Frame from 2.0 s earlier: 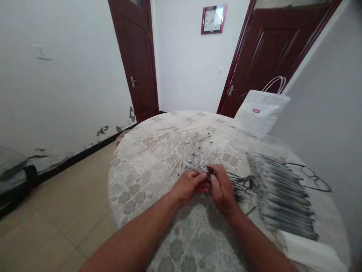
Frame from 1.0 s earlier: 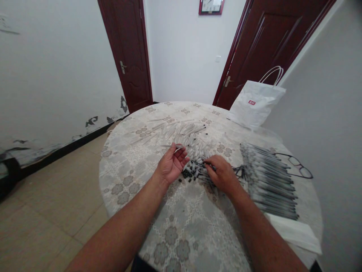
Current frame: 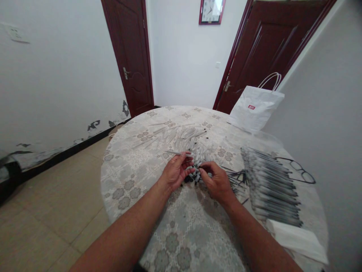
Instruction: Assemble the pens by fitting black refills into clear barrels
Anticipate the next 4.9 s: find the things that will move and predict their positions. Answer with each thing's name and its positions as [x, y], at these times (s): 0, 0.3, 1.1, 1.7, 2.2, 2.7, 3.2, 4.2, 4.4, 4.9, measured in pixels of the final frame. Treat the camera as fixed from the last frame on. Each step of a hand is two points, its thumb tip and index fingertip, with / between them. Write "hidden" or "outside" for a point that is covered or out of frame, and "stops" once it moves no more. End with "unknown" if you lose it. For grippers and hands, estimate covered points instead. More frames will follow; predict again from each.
clear pen barrel: [179, 154] [186, 158] [186, 159] [186, 160] [189, 160] [189, 162] [190, 162] [190, 161] [190, 162] [197, 161]
left hand: [186, 153]/[189, 154] [193, 159]/[195, 159] [196, 161]/[197, 160] [197, 163]/[198, 162] [197, 163]/[198, 163] [198, 164]/[199, 164] [198, 165]/[199, 165] [197, 164]/[199, 165] [198, 165]/[199, 165] [187, 156]/[187, 160]
right hand: [201, 170]/[201, 169] [205, 166]/[204, 162] [204, 167]/[203, 165] [204, 166]/[202, 166] [204, 169]/[203, 166] [204, 170]/[204, 167] [206, 167]/[205, 175] [205, 168]/[204, 175] [205, 169]/[203, 174] [213, 167]/[211, 176]

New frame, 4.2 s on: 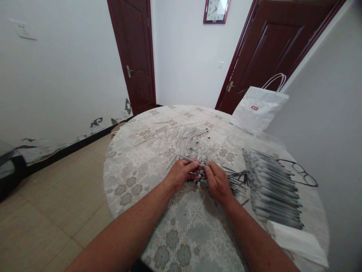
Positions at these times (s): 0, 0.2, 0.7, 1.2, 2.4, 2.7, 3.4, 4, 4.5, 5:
clear pen barrel: [191, 160] [191, 161] [198, 160] [197, 164] [205, 158] [204, 157] [201, 156] [198, 160] [201, 160] [197, 162]
left hand: [199, 163]/[200, 164] [199, 164]/[200, 164] [189, 155]/[189, 159] [187, 158]/[187, 158] [183, 175]/[182, 174] [183, 173]/[183, 171] [187, 153]/[189, 149] [184, 158]/[187, 155] [185, 160]/[189, 157] [185, 159]/[185, 156]
right hand: [207, 167]/[205, 174] [207, 168]/[204, 173] [214, 166]/[212, 176] [212, 166]/[210, 179] [214, 166]/[212, 164] [213, 166]/[212, 165] [211, 168]/[209, 166] [211, 169]/[208, 167] [214, 168]/[211, 167] [210, 170]/[207, 169]

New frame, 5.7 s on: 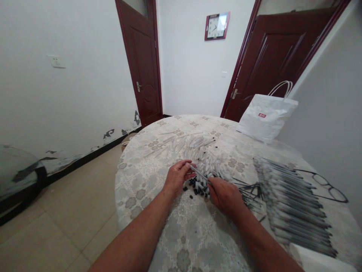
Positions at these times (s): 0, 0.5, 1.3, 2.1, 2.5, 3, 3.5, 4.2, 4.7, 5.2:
clear pen barrel: [199, 173] [200, 176] [207, 176] [266, 168] [292, 176] [287, 178] hidden hidden hidden hidden
left hand: [190, 164]/[191, 163] [190, 165]/[192, 163] [204, 173]/[204, 171] [198, 171]/[197, 169] [190, 165]/[189, 163] [190, 165]/[189, 162] [189, 167]/[191, 166] [191, 179]/[188, 172] [185, 173]/[185, 174] [189, 168]/[191, 166]
right hand: [210, 186]/[208, 185] [210, 187]/[207, 186] [210, 182]/[209, 182] [269, 172]/[264, 169] [297, 180]/[292, 177] [298, 183]/[297, 182] [252, 189]/[245, 185] [208, 190]/[205, 188] [206, 191]/[205, 193] [208, 192]/[204, 191]

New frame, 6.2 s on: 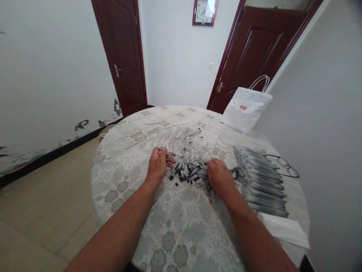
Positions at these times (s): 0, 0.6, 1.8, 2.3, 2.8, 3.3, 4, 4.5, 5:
clear pen barrel: [165, 153] [168, 152] [198, 167] [185, 153] [177, 151] [190, 159] [178, 153] [178, 153] [183, 155]
black pen refill: hidden [210, 168] [202, 162] [201, 155] [200, 160] [196, 162] hidden hidden hidden
left hand: [167, 148]/[167, 152] [175, 153]/[173, 151] [201, 163]/[201, 169] [183, 149]/[181, 152] [174, 147]/[175, 150] [192, 158]/[190, 158] [174, 149]/[177, 152] [182, 153]/[178, 153] [189, 157]/[184, 155]
right hand: [210, 169]/[206, 166] [215, 172]/[214, 173] [204, 164]/[200, 164] [211, 161]/[208, 160] [212, 164]/[211, 163] [209, 164]/[204, 159] [194, 181]/[193, 182] [194, 174]/[191, 173] [202, 165]/[201, 163]

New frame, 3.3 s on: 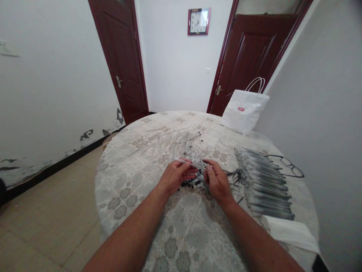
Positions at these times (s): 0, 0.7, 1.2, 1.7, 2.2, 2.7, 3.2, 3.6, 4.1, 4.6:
clear pen barrel: [189, 163] [177, 157] [178, 158] [182, 159] [183, 161] [186, 163] [187, 164] stops
left hand: [191, 162]/[189, 162] [174, 154]/[177, 156] [181, 157]/[177, 158] [188, 161]/[183, 160] [189, 162]/[184, 160] [191, 163]/[187, 162] stops
right hand: [208, 167]/[203, 162] [194, 185]/[194, 186] [194, 178]/[192, 177] [201, 169]/[200, 167] [201, 170]/[200, 167] [202, 168]/[201, 174] [202, 170]/[201, 172] [203, 170]/[201, 171] [204, 170]/[201, 173] [203, 169]/[201, 177]

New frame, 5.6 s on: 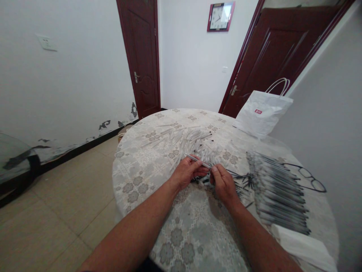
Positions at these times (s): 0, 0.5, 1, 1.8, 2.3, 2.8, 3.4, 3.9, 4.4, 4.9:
clear pen barrel: [199, 162] [199, 162] [194, 168] [207, 160] [204, 160] [203, 162] [200, 163] [197, 164] [197, 166] [192, 166]
left hand: [203, 162]/[199, 161] [202, 160]/[200, 162] [183, 163]/[182, 162] [186, 188]/[189, 182] [193, 179]/[191, 175] [196, 178]/[195, 174] [187, 166]/[187, 163] [182, 163]/[182, 160] [183, 164]/[183, 162] [183, 161]/[183, 162]
right hand: [214, 168]/[212, 179] [211, 170]/[207, 170] [207, 175]/[204, 173] [218, 167]/[216, 165] [217, 168]/[215, 166] [215, 168]/[213, 166] [214, 170]/[212, 168] [212, 171]/[210, 169] [212, 172]/[210, 170] [206, 174]/[202, 170]

